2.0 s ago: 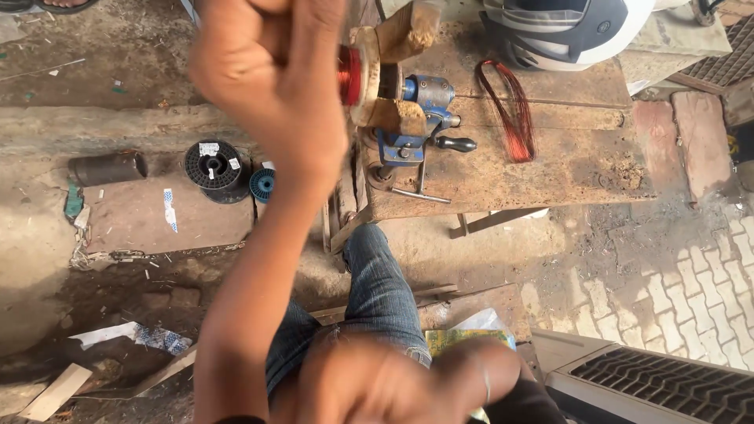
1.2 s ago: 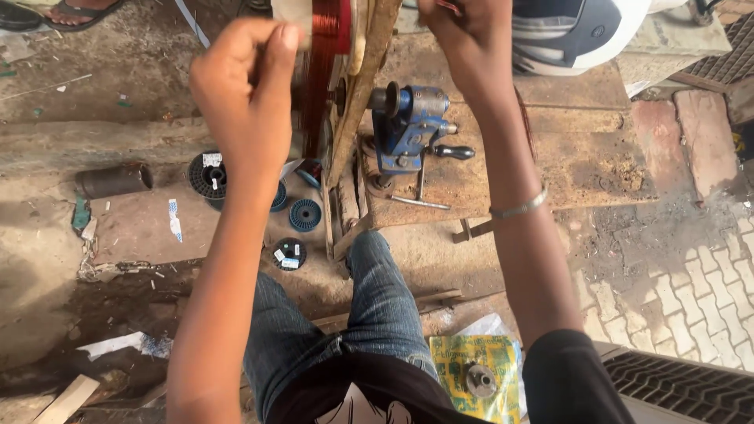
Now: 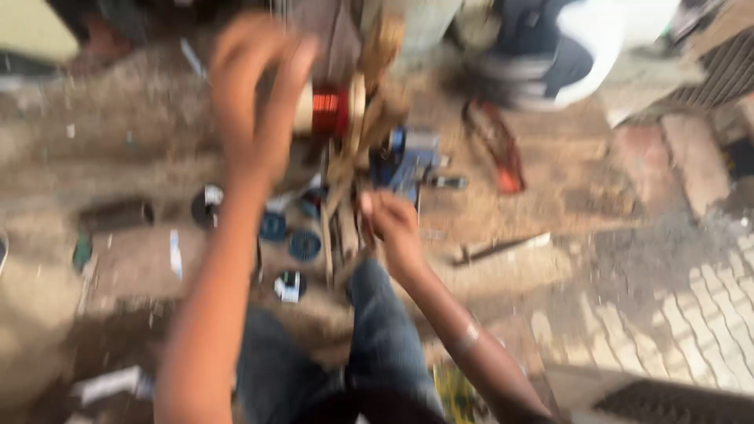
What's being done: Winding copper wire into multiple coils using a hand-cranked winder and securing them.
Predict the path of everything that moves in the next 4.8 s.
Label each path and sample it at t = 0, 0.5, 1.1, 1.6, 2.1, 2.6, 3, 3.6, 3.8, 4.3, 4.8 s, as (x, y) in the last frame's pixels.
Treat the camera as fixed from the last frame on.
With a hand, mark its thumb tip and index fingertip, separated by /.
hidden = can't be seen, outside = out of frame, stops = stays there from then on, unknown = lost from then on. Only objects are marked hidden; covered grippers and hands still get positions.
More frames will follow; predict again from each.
copper wire coil: (326, 115) (296, 131) (305, 220) (328, 303) (330, 282) (335, 302) (333, 282) (329, 338) (339, 292) (439, 157) (474, 180)
left hand: (305, 70)/(307, 68) (315, 30)/(304, 70) (283, 194)/(288, 232) (326, 272)/(324, 269) (330, 252)/(326, 253) (314, 257)/(329, 246) (326, 264)/(337, 261) (334, 266)/(334, 272) (300, 266)/(303, 276) (273, 205)/(296, 191) (301, 139)/(257, 111)
right hand: (360, 209)/(360, 222) (305, 190)/(287, 184) (313, 240)/(304, 247) (335, 279)/(339, 266) (338, 241)/(345, 247) (354, 249)/(340, 237) (342, 239)/(342, 248) (348, 270)/(349, 276) (354, 295)/(356, 296) (508, 263)/(513, 267) (458, 204)/(468, 192)

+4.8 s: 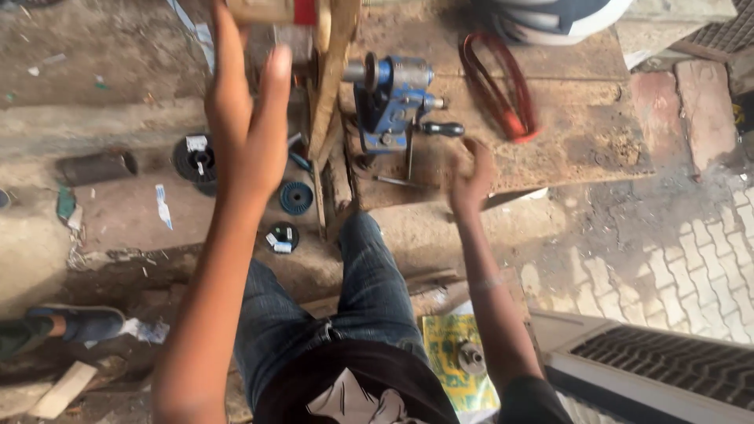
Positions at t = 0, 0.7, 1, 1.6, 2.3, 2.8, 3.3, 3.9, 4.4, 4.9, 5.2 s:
copper wire coil: hidden (293, 69) hidden hidden (318, 67) (300, 101) (304, 100) (295, 83) (296, 60) (316, 72) (296, 69)
wooden winding arm with bobbins: hidden (336, 92) (337, 77) (340, 68) (348, 72) (363, 68) (349, 100) (342, 79) (341, 73) (365, 67) (340, 76)
blue winder crank with black handle: (443, 128) (445, 157) (460, 169) (493, 101) (452, 57) (440, 100) (434, 140) (435, 153) (435, 164) (447, 180) (461, 177)
left hand: (274, 66)/(213, 24) (308, 253)/(324, 273) (309, 251)/(322, 270) (315, 253)/(325, 275) (314, 246)/(317, 278) (313, 248)/(322, 275) (307, 232)/(314, 262) (302, 234)/(319, 261) (305, 246)/(324, 271) (307, 248)/(321, 275) (306, 249)/(320, 276)
right hand: (457, 153)/(468, 140) (408, 161)/(425, 145) (417, 169)/(439, 165) (501, 43)/(494, 79) (445, 43)/(442, 33) (431, 99)/(427, 86) (428, 127)/(425, 134) (430, 134)/(428, 145) (431, 139)/(429, 161) (438, 149)/(436, 173) (450, 145)/(453, 173)

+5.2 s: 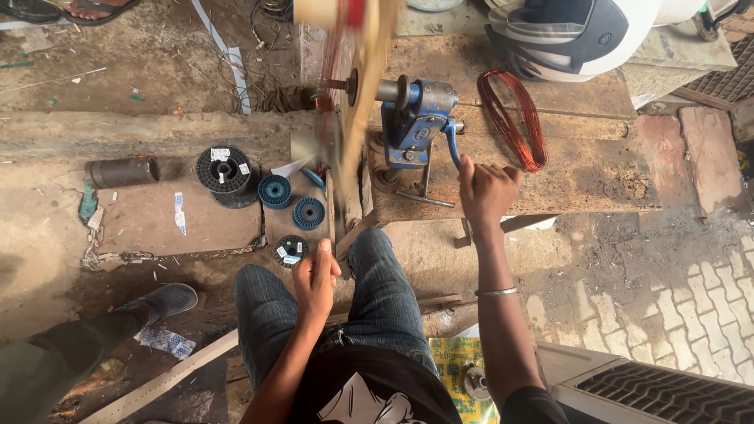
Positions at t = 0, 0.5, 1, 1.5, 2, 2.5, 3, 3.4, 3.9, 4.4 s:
copper wire coil: (330, 77) (333, 88) (352, 87) (339, 123) (331, 101) (330, 102) (326, 83) (328, 76) (326, 78) (344, 106)
wooden winding arm with bobbins: (368, 87) (367, 94) (396, 86) (373, 106) (388, 81) (369, 104) (360, 91) (365, 87) (363, 91) (377, 105)
blue winder crank with black handle: (483, 179) (510, 154) (528, 101) (508, 61) (476, 86) (465, 134) (460, 159) (464, 177) (493, 187) (522, 132)
left hand: (325, 246)/(336, 274) (327, 246)/(339, 270) (328, 244)/(339, 268) (328, 247)/(339, 266) (328, 245)/(341, 261) (325, 235)/(335, 266) (321, 192)/(335, 226) (320, 248)/(332, 272) (328, 249)/(338, 270) (330, 249)/(339, 271)
right hand: (467, 157)/(467, 184) (509, 121)/(501, 154) (542, 55)/(521, 81) (506, 44)/(498, 44) (459, 81)/(455, 63) (444, 136)/(446, 127) (444, 148)/(444, 151) (429, 173)/(447, 174) (454, 181)/(472, 181) (513, 100)/(505, 109)

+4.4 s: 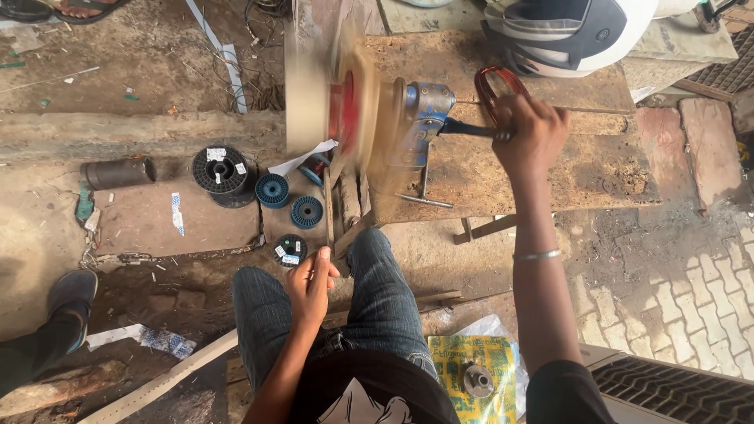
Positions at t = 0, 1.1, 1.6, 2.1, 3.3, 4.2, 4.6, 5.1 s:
copper wire coil: (337, 108) (316, 92) (317, 109) (319, 97) (329, 123) (326, 86) (311, 97) (317, 81)
wooden winding arm with bobbins: (371, 106) (356, 99) (358, 112) (361, 108) (361, 118) (379, 91) (351, 94) (360, 85)
blue winder crank with black handle: (518, 132) (467, 106) (456, 170) (492, 186) (483, 72) (457, 174) (487, 187) (522, 122)
right hand: (508, 100)/(501, 109) (443, 127)/(445, 91) (425, 169)/(439, 159) (466, 171)/(473, 171) (448, 97)/(473, 42) (427, 169)/(441, 164) (455, 182)/(466, 183) (504, 96)/(501, 104)

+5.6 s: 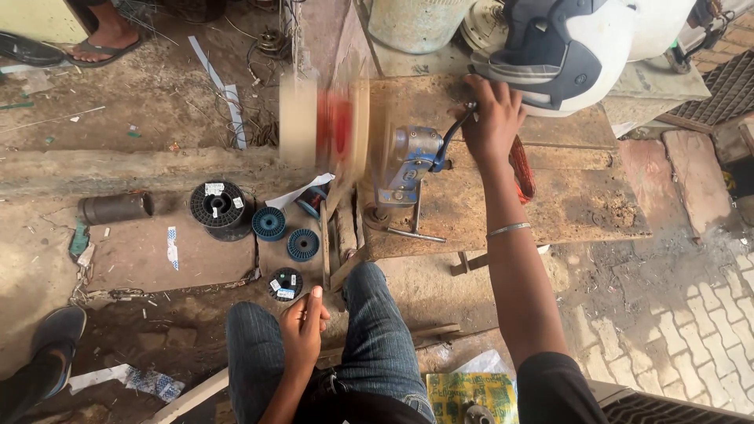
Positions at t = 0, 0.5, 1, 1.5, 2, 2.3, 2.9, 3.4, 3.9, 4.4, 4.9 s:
copper wire coil: (326, 127) (325, 156) (314, 128) (320, 113) (327, 162) (316, 137) (311, 124) (313, 122) (327, 142) (322, 156) (325, 123)
wooden winding arm with bobbins: (363, 132) (360, 158) (355, 132) (359, 120) (360, 157) (354, 143) (349, 134) (353, 139) (361, 154) (360, 157) (368, 125)
blue winder crank with black handle: (490, 108) (459, 137) (449, 197) (489, 215) (504, 133) (483, 108) (448, 174) (472, 221) (507, 153) (472, 117) (446, 186)
right hand: (453, 110)/(471, 78) (441, 146)/(433, 116) (420, 196)/(431, 198) (462, 204)/(467, 204) (477, 113)/(485, 109) (441, 112)/(474, 70) (424, 184)/(429, 175) (444, 212)/(454, 214) (485, 127)/(488, 129) (462, 133)/(464, 88) (418, 190)/(432, 176)

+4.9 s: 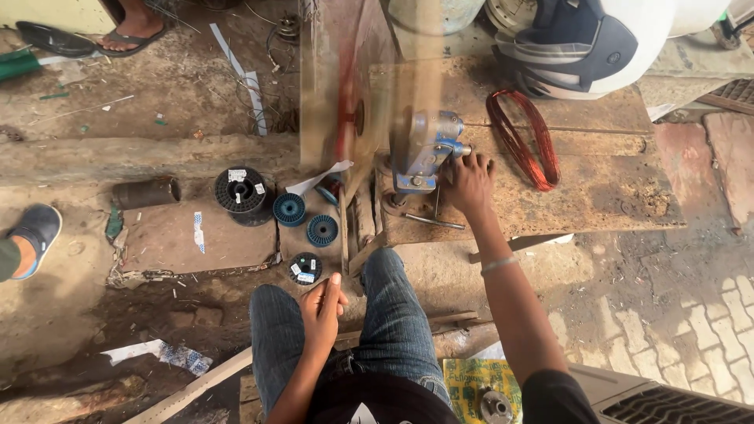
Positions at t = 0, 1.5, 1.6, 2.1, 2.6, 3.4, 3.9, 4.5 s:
wooden winding arm with bobbins: (389, 108) (389, 112) (375, 103) (374, 125) (380, 110) (374, 120) (394, 103) (384, 107)
blue winder crank with black handle: (468, 171) (487, 118) (479, 128) (476, 204) (533, 166) (482, 114) (474, 193) (536, 150)
right hand: (438, 175)/(453, 160) (482, 126)/(469, 86) (459, 146)/(460, 106) (443, 202)/(461, 192) (502, 149)/(516, 142) (466, 142)/(461, 93) (438, 198)/(456, 180) (505, 130)/(512, 131)

